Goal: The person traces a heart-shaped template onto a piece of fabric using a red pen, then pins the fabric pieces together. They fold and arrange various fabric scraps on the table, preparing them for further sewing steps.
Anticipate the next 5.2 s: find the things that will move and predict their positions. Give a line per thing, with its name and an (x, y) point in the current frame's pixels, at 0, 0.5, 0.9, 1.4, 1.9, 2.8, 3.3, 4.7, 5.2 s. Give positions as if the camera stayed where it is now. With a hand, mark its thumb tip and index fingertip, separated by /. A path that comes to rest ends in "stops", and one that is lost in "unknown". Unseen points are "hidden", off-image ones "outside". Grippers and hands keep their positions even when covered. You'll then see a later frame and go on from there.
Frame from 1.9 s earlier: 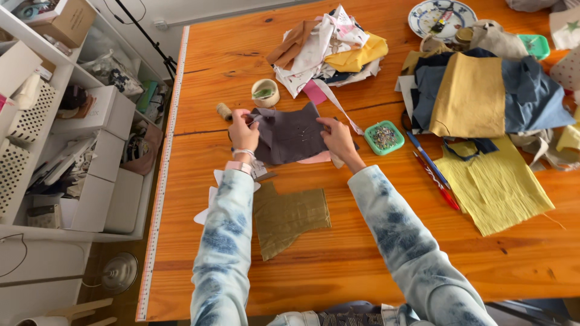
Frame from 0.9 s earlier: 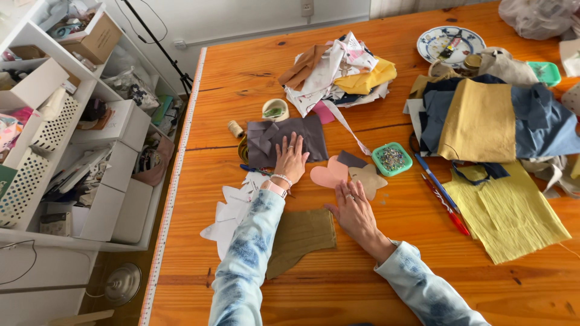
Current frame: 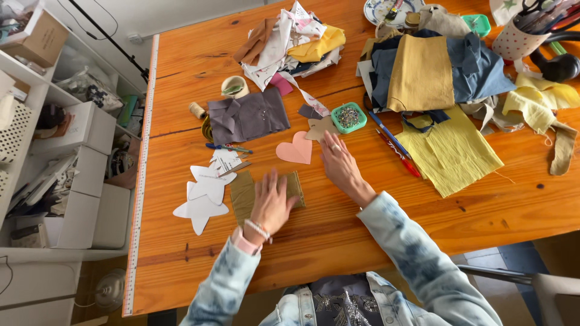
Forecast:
olive-brown fabric piece: (265, 195) (321, 196) (337, 193) (338, 192) (343, 191) (345, 186) (348, 185) stops
left hand: (298, 196)/(285, 178) (366, 209)/(349, 187) (322, 201)/(307, 180) (318, 190)/(309, 170) (320, 182)/(312, 177) (328, 173)/(312, 160) (331, 179)/(315, 166) (350, 191)/(348, 180) (346, 170)/(337, 162)
right hand: (320, 154)/(321, 140) (354, 185)/(341, 175) (366, 182)/(355, 168) (362, 185)/(362, 163) (363, 149)/(366, 138) (338, 190)/(341, 189) (336, 191)/(339, 189) (348, 118)/(353, 116) (355, 180)/(357, 183)

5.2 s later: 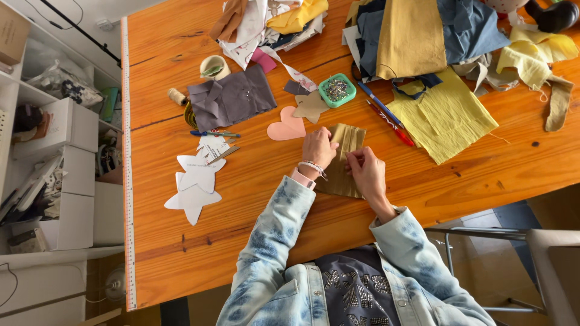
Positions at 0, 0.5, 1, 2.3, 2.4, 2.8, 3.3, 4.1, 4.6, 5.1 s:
left hand: (337, 145)/(328, 137) (339, 140)/(334, 140) (337, 145)/(332, 136) (339, 150)/(332, 140) (337, 151)/(330, 143) (348, 142)/(340, 136) (349, 139)/(343, 142) (347, 140)/(345, 134) (343, 136)/(335, 133) (339, 146)/(328, 126)
right hand: (347, 155)/(349, 157) (342, 161)/(347, 161) (341, 161)/(344, 161) (338, 79)/(339, 75) (344, 73)/(343, 66) (357, 145)/(361, 140) (349, 154)/(359, 150) (349, 153)/(360, 154) (363, 152)/(378, 130) (349, 128)/(357, 108)

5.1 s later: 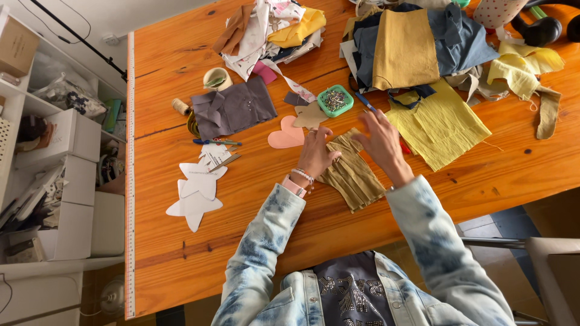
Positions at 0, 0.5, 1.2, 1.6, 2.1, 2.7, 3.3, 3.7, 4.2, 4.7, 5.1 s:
olive-brown fabric piece: (350, 168) (348, 167) (262, 111) (257, 100) (250, 107) stops
bright yellow fabric piece: (440, 125) (440, 125) (440, 125) (440, 125) (440, 125) (444, 119) (443, 118) (455, 128) (501, 96) (512, 130) (421, 149)
left hand: (340, 153)/(330, 134) (343, 151)/(333, 141) (241, 101)/(221, 94) (241, 102)/(230, 84) (301, 109)/(285, 86) (415, 170)/(419, 158) (423, 164)/(423, 149) (417, 157)/(417, 138) (468, 112)/(471, 89) (419, 113)/(408, 110) (395, 125)/(390, 132)
right hand: (350, 136)/(357, 117) (359, 167)/(361, 158) (275, 91)/(279, 79) (271, 90)/(269, 71) (407, 110)/(413, 92) (432, 125)/(440, 124) (435, 128)/(437, 120) (467, 115)/(473, 112) (569, 12)/(579, 12) outside (426, 151)/(429, 147)

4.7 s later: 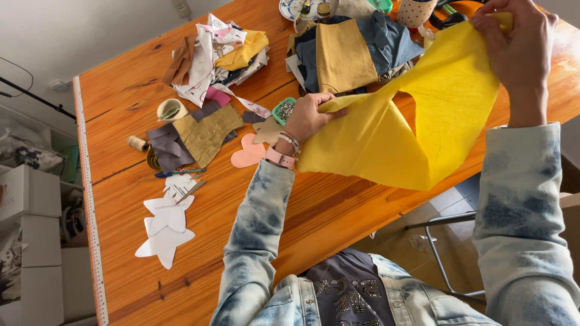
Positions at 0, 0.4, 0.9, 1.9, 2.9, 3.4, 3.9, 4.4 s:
bright yellow fabric piece: (426, 113) (365, 143) (374, 136) (409, 120) (402, 127) hidden hidden hidden
mustard folded fabric: (344, 56) (344, 56) (344, 56) (353, 52) (382, 92) (390, 105) (400, 98) (400, 98)
left hand: (350, 112)/(342, 111) (337, 126)/(336, 133) (351, 110)/(373, 108) (346, 53)/(325, 52) (361, 96)/(366, 89) (352, 107)/(341, 101) (356, 99)/(342, 86) (331, 83)/(339, 60)
right hand: (478, 16)/(481, 14) (363, 144)/(365, 140) (414, 127)/(395, 111) (434, 94)/(433, 92) (409, 73)/(402, 72) (420, 84)/(418, 71) (448, 86)/(461, 68) (388, 121)/(393, 99)

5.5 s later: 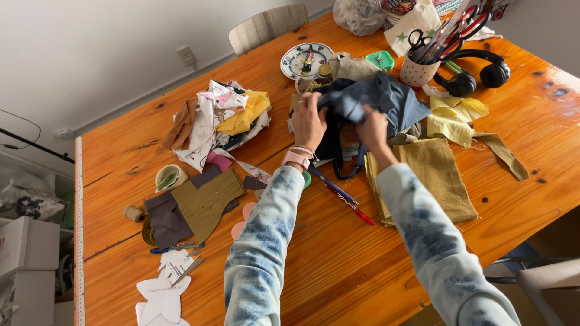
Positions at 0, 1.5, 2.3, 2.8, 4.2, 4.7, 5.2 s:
fabric stack with blue cloth on top: (367, 104) (381, 87) (387, 72) (389, 87) (414, 80) (419, 68) (415, 60)
pale pink fabric strip: hidden hidden hidden (353, 92) (378, 78) (347, 89) (299, 221)
left hand: (325, 110)/(320, 96) (319, 115)/(308, 116) (337, 120)/(315, 125) (330, 104)/(324, 104) (378, 119)/(376, 86) (302, 75)/(306, 67) (305, 207)/(308, 185)
right hand: (362, 120)/(360, 111) (398, 92)/(402, 85) (388, 99)/(385, 65) (373, 106)/(381, 97) (410, 80)/(399, 92) (408, 89)/(415, 80) (420, 74)/(424, 63)

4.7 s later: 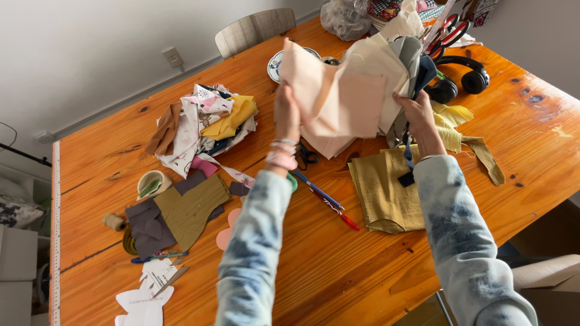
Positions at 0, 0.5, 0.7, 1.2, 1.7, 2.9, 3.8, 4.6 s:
fabric stack with blue cloth on top: (401, 74) (397, 68) (393, 76) (411, 107) (418, 175) (404, 190) stops
pale pink fabric strip: (331, 95) (283, 228) (280, 236) (292, 244) (292, 246) (285, 290) (275, 291) (263, 289)
left hand: (285, 81)/(290, 73) (289, 214)/(292, 191) (295, 223)/(286, 207) (296, 269)/(304, 262) (298, 271)/(307, 250) (310, 286)/(289, 282) outside (245, 299)/(231, 295)
right hand: (390, 95)/(397, 86) (402, 80)/(405, 70) (407, 80)/(411, 67) (438, 108)/(423, 78) (416, 204)/(387, 182) (325, 259)/(317, 233) (355, 242)/(349, 214) (337, 245)/(328, 217)

